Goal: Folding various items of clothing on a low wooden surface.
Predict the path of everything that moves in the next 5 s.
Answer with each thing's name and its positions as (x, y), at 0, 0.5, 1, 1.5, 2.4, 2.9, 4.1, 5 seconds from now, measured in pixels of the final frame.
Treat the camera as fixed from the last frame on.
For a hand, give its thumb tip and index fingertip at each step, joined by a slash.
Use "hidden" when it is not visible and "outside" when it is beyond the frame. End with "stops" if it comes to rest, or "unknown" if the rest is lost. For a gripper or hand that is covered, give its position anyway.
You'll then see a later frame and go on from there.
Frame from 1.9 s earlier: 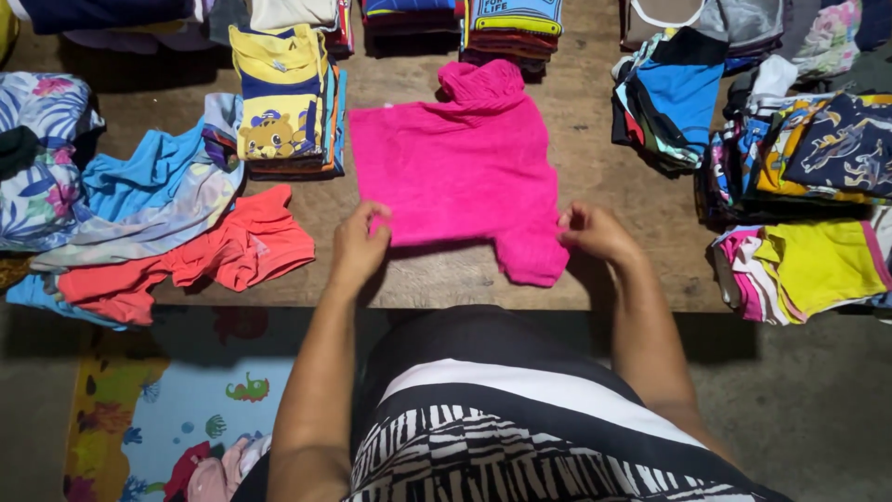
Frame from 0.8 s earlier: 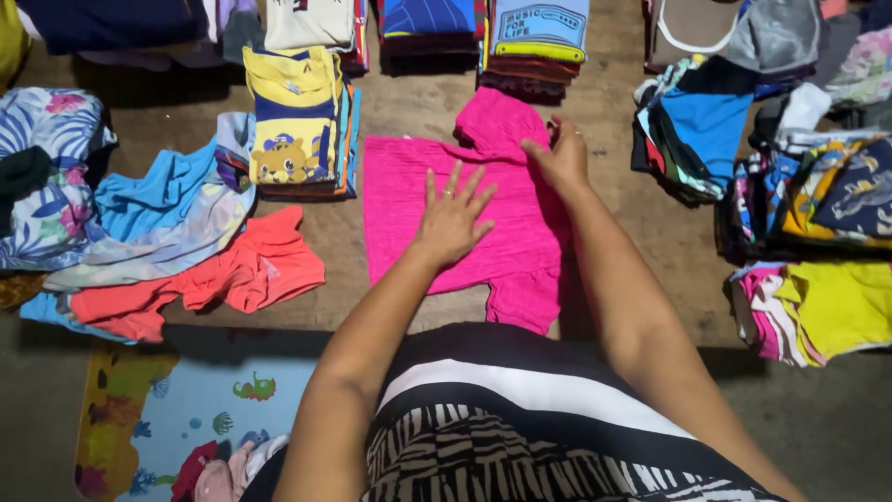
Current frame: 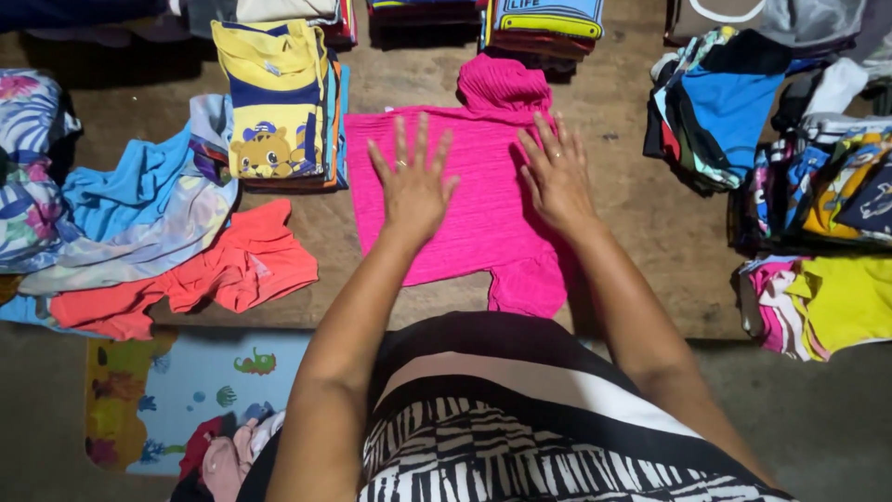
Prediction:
bright pink ribbed top: (460, 190) (460, 190) (465, 205) (469, 231) (462, 251) (471, 237) (473, 247) (476, 244)
left hand: (463, 179)/(450, 132) (488, 263)/(486, 223) (495, 320)/(507, 299) (478, 316)/(492, 301) (446, 336)/(448, 301) (380, 259)/(372, 238) (488, 233)/(482, 209) (506, 283)/(512, 256)
right hand: (526, 171)/(523, 137) (553, 243)/(559, 210) (551, 330)/(542, 311) (550, 310)/(547, 302) (562, 306)/(548, 295) (565, 218)/(557, 202) (560, 253)/(570, 225) (556, 234)/(568, 212)

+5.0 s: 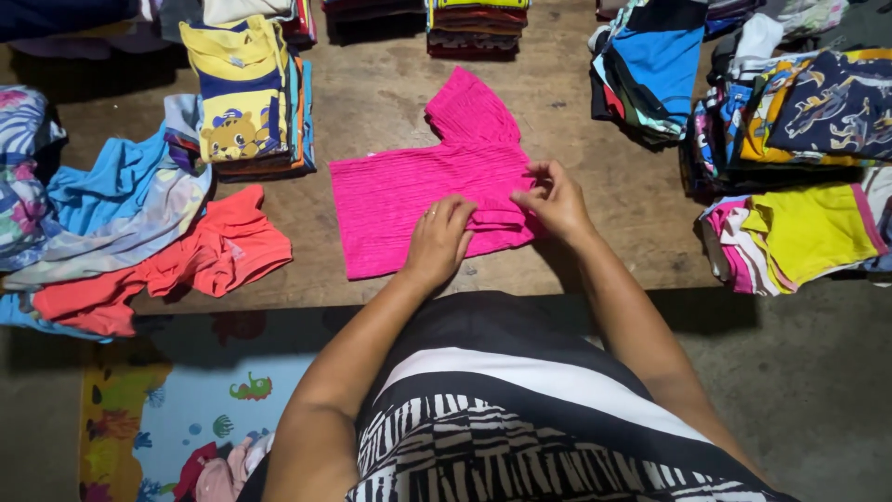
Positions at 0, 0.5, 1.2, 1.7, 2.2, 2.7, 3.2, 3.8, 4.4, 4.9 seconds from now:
bright pink ribbed top: (439, 198) (438, 199) (445, 209) (430, 193) (423, 194) (421, 202) (422, 201) (430, 204) (474, 193) (484, 191)
left hand: (471, 233)/(473, 205) (465, 248)/(477, 232) (362, 167)/(364, 164) (351, 193)/(354, 184) (336, 185)/(334, 178) (364, 203)/(343, 190) (442, 219)/(439, 190) (359, 204)/(339, 190) (473, 190)/(461, 163) (489, 202)/(488, 167)
right hand: (519, 194)/(527, 172) (524, 221)/(527, 207) (471, 126)/(483, 96) (513, 186)/(516, 177) (479, 207)/(480, 196) (480, 185)/(488, 172) (451, 200)/(453, 173) (423, 237)/(411, 198) (531, 162)/(524, 162) (516, 177)/(536, 154)

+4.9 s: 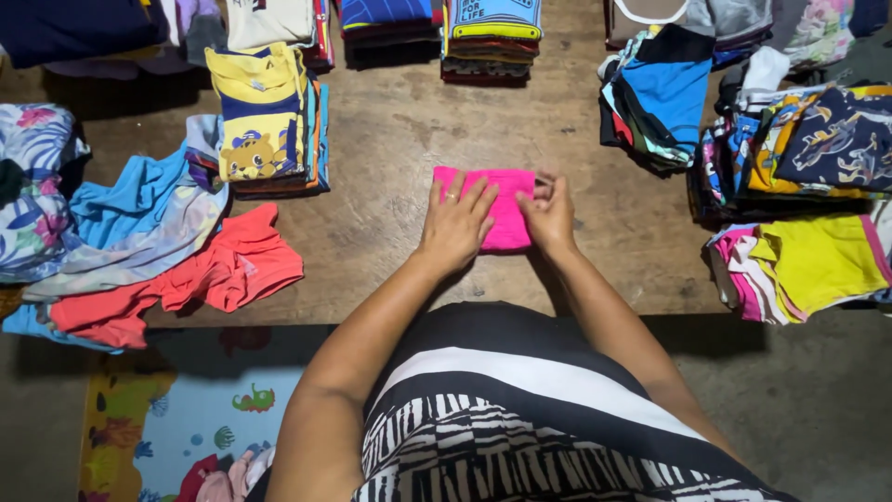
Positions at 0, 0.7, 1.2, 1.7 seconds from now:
bright pink ribbed top: (486, 208) (486, 210) (493, 206) (473, 168)
left hand: (491, 220)/(490, 186) (449, 175)/(440, 163) (470, 212)/(447, 185) (485, 229)/(493, 208)
right hand: (518, 195)/(538, 173) (479, 233)/(495, 183) (491, 225)/(505, 211) (542, 149)/(510, 167)

